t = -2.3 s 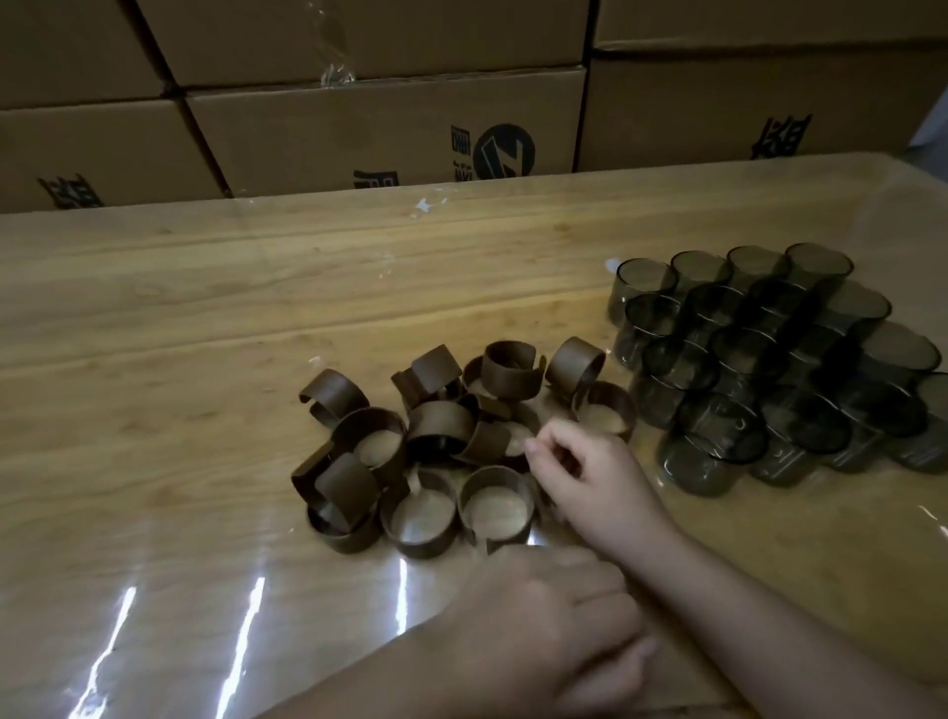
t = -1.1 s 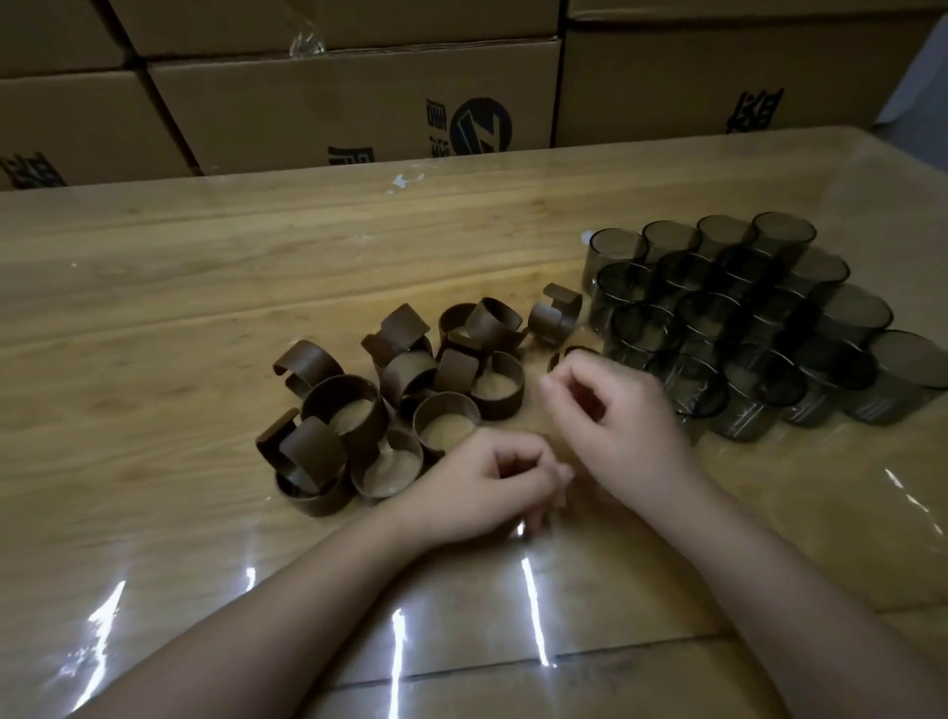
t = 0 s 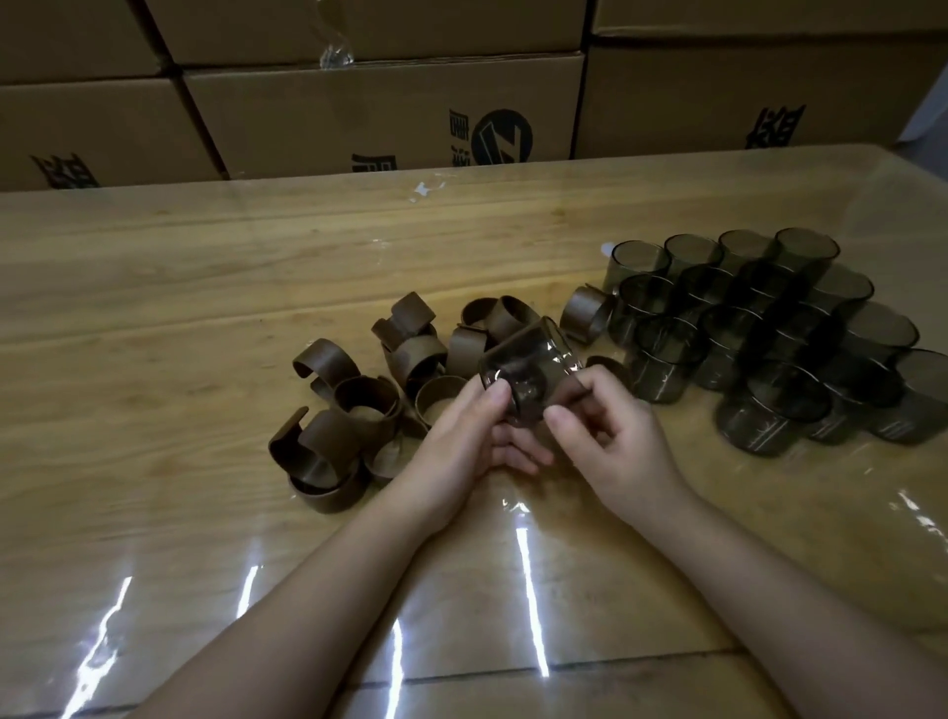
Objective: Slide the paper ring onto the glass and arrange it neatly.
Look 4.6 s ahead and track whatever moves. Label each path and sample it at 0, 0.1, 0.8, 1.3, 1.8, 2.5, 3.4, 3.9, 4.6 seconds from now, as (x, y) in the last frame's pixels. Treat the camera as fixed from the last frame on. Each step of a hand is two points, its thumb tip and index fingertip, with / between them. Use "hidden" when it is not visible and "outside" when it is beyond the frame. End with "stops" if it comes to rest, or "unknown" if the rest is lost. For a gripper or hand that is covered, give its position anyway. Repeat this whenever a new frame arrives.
smoky gray glass cup: (530, 369) (530, 369) (515, 358) (490, 338) (522, 365) (536, 376) (527, 373) (518, 378) (528, 367)
left hand: (516, 377)/(537, 375) (516, 380)/(529, 365) (496, 366)/(520, 354) (498, 362)/(493, 340) (523, 393)/(510, 345) (520, 402)/(514, 354) (510, 390)/(506, 347) (502, 375)/(512, 356) (519, 393)/(494, 330)
right hand: (546, 409)/(550, 405) (547, 414)/(545, 396) (537, 406)/(552, 323) (541, 407)/(548, 334) (551, 398)/(558, 326) (557, 395)/(555, 332) (576, 386)/(548, 387) (568, 384)/(537, 357) (561, 388)/(544, 378)

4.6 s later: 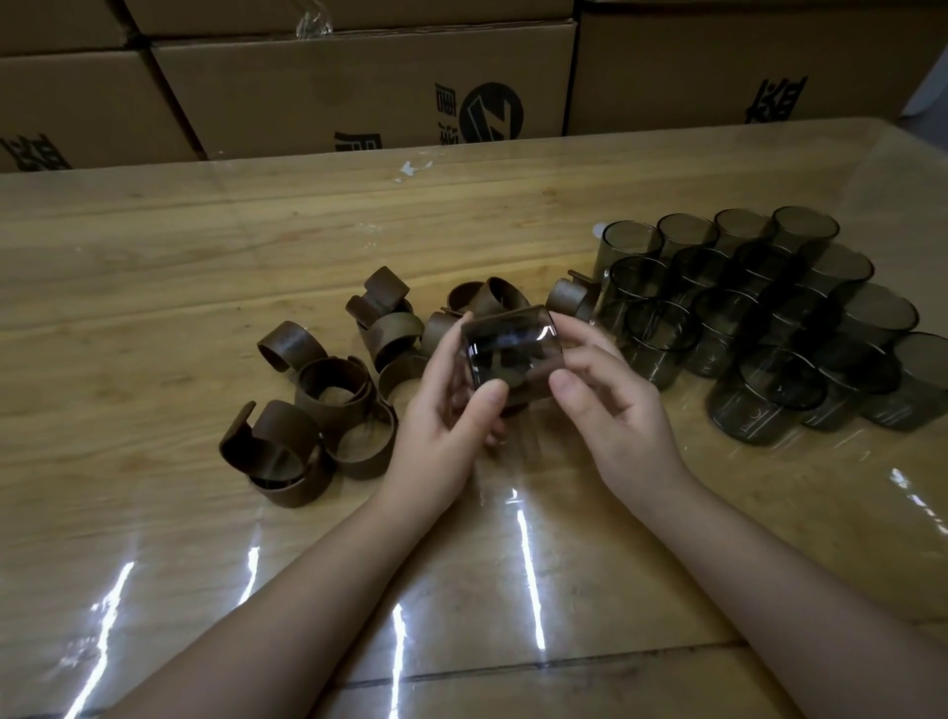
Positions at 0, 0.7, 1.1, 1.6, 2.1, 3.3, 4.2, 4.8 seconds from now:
smoky gray glass cup: (514, 354) (515, 358) (532, 351) (508, 367) (489, 381) (528, 397) (496, 371) (492, 356)
left hand: (500, 383)/(477, 317) (482, 370)/(462, 307) (506, 382)/(487, 306) (480, 367)/(478, 304) (482, 368)/(478, 324) (533, 385)/(519, 337) (555, 412)/(490, 317) (525, 404)/(481, 300)
right hand: (546, 378)/(527, 368) (519, 401)/(528, 327) (558, 360)/(531, 331) (518, 387)/(510, 347) (493, 430)/(513, 336) (544, 368)/(519, 331) (592, 359)/(610, 338) (604, 393)/(582, 346)

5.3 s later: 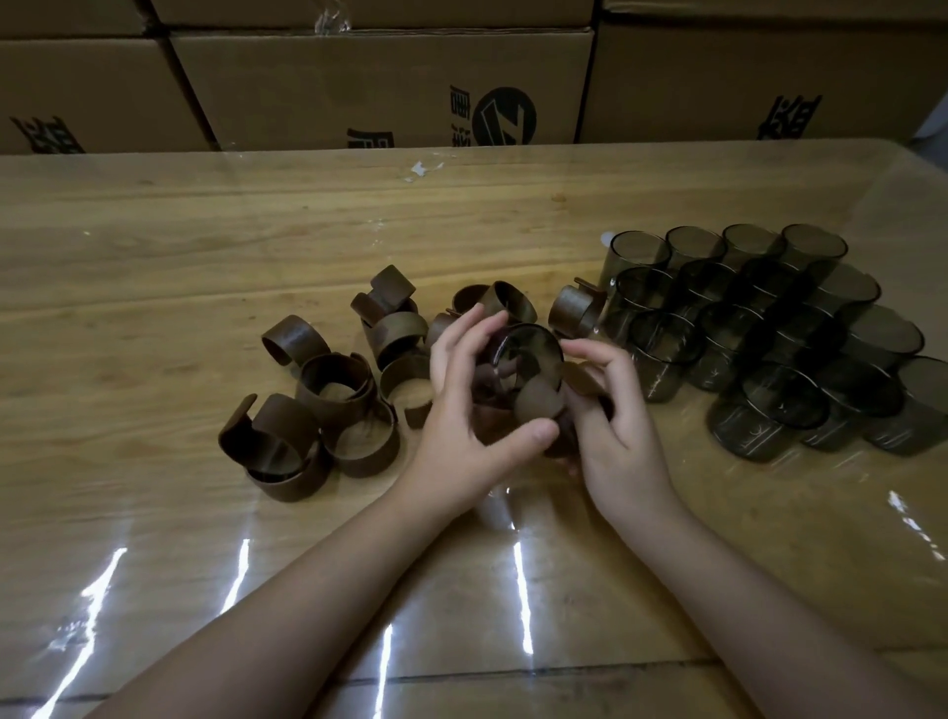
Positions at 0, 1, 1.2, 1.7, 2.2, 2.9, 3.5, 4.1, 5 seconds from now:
smoky gray glass cup: (520, 371) (527, 389) (526, 389) (527, 387) (532, 390) (516, 367) (517, 369) (522, 371) (522, 377)
brown paper ring: (564, 403) (536, 398) (535, 395) (535, 390) (532, 390) (516, 373) (517, 373) (524, 374) (522, 388)
left hand: (557, 409)/(507, 311) (536, 403)/(512, 323) (533, 396)/(511, 328) (525, 396)/(508, 331) (531, 396)/(508, 333) (479, 335)/(519, 333) (472, 340)/(518, 342) (477, 346)/(525, 343) (506, 373)/(525, 337)
right hand: (566, 381)/(561, 346) (581, 375)/(540, 349) (592, 372)/(545, 351) (599, 367)/(548, 381) (584, 361)/(551, 396) (568, 367)/(532, 346) (559, 370)/(522, 346) (573, 366)/(524, 332) (542, 383)/(537, 327)

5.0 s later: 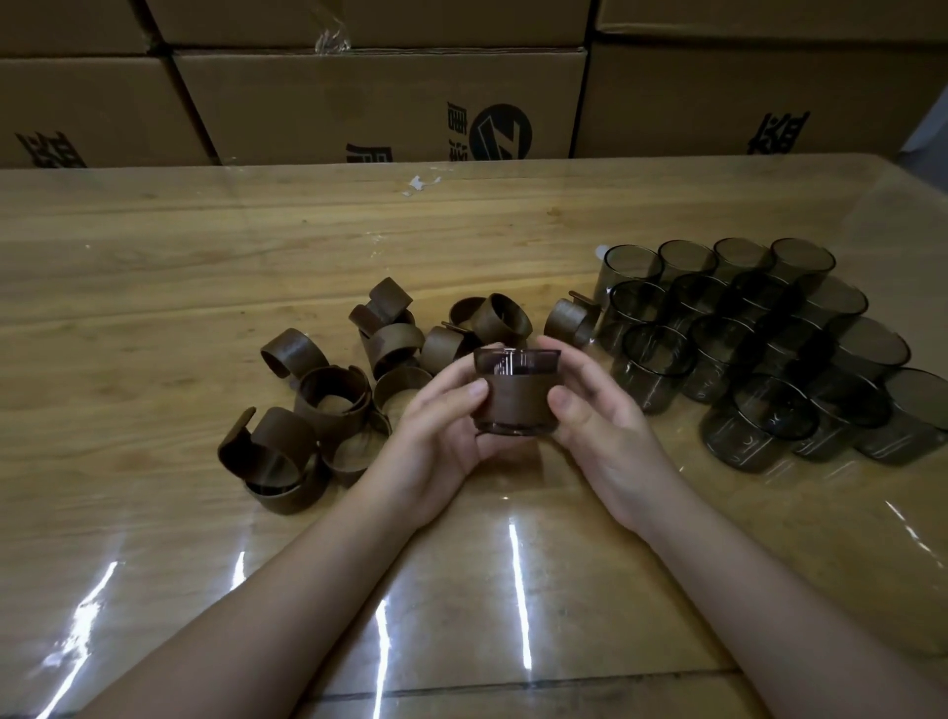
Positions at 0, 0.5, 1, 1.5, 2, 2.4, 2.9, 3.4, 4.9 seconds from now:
smoky gray glass cup: (517, 390) (505, 368) (512, 370) (510, 372) (511, 367) (511, 372) (520, 377) (519, 375) (312, 219)
brown paper ring: (517, 400) (505, 371) (512, 373) (510, 373) (511, 367) (511, 373) (520, 380) (519, 378) (314, 224)
left hand: (501, 386)/(520, 350) (498, 376)/(503, 329) (484, 376)/(495, 326) (482, 379)/(498, 335) (479, 371)/(498, 335) (494, 373)/(497, 322) (502, 378)/(502, 329) (501, 376)/(502, 331) (323, 218)/(300, 202)
right hand: (537, 396)/(532, 340) (532, 400)/(534, 333) (541, 393)/(538, 334) (547, 393)/(542, 338) (544, 393)/(541, 333) (545, 390)/(538, 331) (558, 379)/(547, 335) (556, 377)/(546, 335) (552, 389)/(524, 362)

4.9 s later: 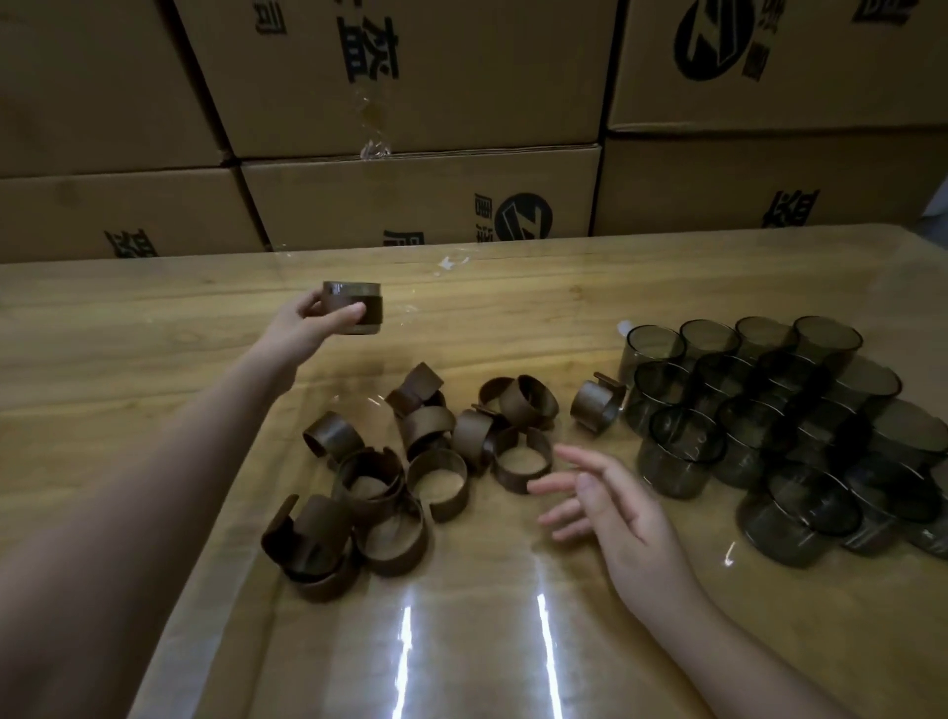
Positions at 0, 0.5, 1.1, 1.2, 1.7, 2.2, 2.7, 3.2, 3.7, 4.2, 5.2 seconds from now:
smoky gray glass cup: (353, 307) (380, 300) (383, 299) stops
brown paper ring: (354, 311) (381, 308) (384, 306) stops
smoky gray glass cup: (680, 452) (680, 452) (680, 452) (680, 452) (680, 452) (680, 452) (682, 441) (571, 449) (513, 436) (529, 445) (519, 429)
left hand: (363, 309)/(342, 293) (389, 314)/(366, 288) (389, 312)/(370, 285) (388, 312)/(368, 284) (412, 274)/(418, 255) (598, 493)/(618, 506) (575, 487)/(595, 499) (579, 476)/(568, 452) (498, 434)/(548, 447) (511, 429)/(573, 454) (545, 461)/(505, 421)
right hand: (581, 480)/(552, 451) (572, 497)/(542, 478) (585, 490)/(565, 489) (600, 485)/(567, 490) (593, 498)/(568, 493) (625, 470)/(647, 420) (646, 453)/(648, 447) (596, 496)/(587, 489) (579, 489)/(579, 427) (558, 488)/(568, 407) (557, 490)/(566, 411)

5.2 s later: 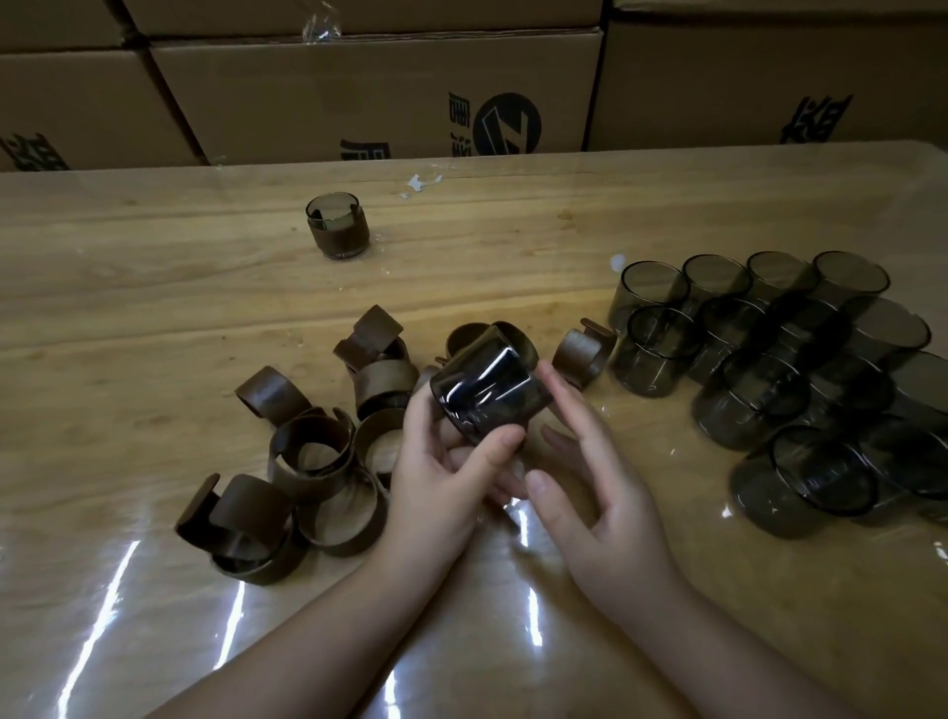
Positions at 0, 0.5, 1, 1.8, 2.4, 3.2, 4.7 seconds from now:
smoky gray glass cup: (490, 387) (519, 402) (543, 420) (545, 419) (483, 386) (563, 437) (555, 452)
left hand: (519, 428)/(474, 377) (566, 461)/(491, 373) (581, 490)/(512, 383) (579, 482)/(510, 390) (501, 429)/(470, 380) (593, 494)/(534, 387) (545, 448)/(522, 371)
right hand: (531, 463)/(546, 369) (569, 446)/(561, 373) (591, 439)/(564, 368) (577, 453)/(581, 365) (573, 447)/(547, 370) (566, 441)/(582, 360) (560, 453)/(547, 414)

